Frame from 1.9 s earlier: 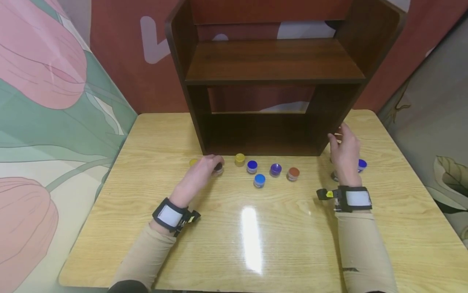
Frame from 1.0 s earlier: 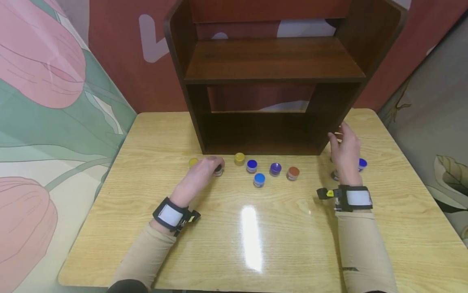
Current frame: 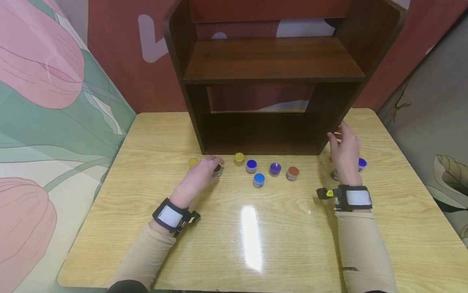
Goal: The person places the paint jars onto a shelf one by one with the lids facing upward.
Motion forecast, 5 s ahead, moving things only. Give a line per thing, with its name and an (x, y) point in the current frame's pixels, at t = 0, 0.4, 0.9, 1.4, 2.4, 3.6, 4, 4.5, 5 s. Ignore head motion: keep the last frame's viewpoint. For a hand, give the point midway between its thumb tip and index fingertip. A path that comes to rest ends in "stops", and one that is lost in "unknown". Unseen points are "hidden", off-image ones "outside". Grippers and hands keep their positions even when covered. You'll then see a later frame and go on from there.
dark brown paint jar: (218, 169) (218, 170) (217, 167) (218, 161) (219, 156) (221, 146) (221, 142) (217, 136) (217, 127)
left hand: (223, 171) (223, 171) (223, 167) (223, 160) (224, 156) (225, 145) (225, 140) (222, 134) (220, 126)

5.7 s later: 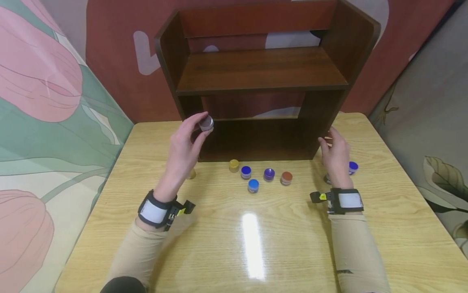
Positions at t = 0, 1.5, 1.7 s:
dark brown paint jar: (206, 125) (199, 100) (198, 98)
left hand: (210, 122) (203, 96) (202, 96)

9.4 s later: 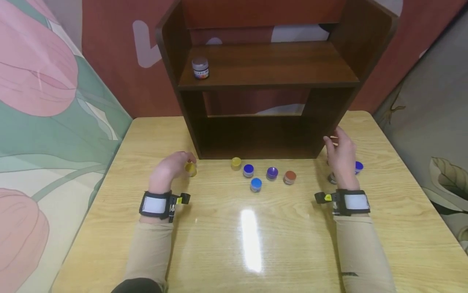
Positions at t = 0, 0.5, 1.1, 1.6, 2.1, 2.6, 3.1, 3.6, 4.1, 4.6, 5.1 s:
yellow paint jar: (191, 169) (192, 169) (192, 169) (195, 166) (195, 167) (195, 167) (198, 166) (202, 161) (207, 156) (209, 150) (211, 148)
left hand: (194, 169) (194, 172) (195, 171) (199, 167) (198, 169) (200, 169) (203, 167) (207, 162) (212, 156) (213, 149) (215, 148)

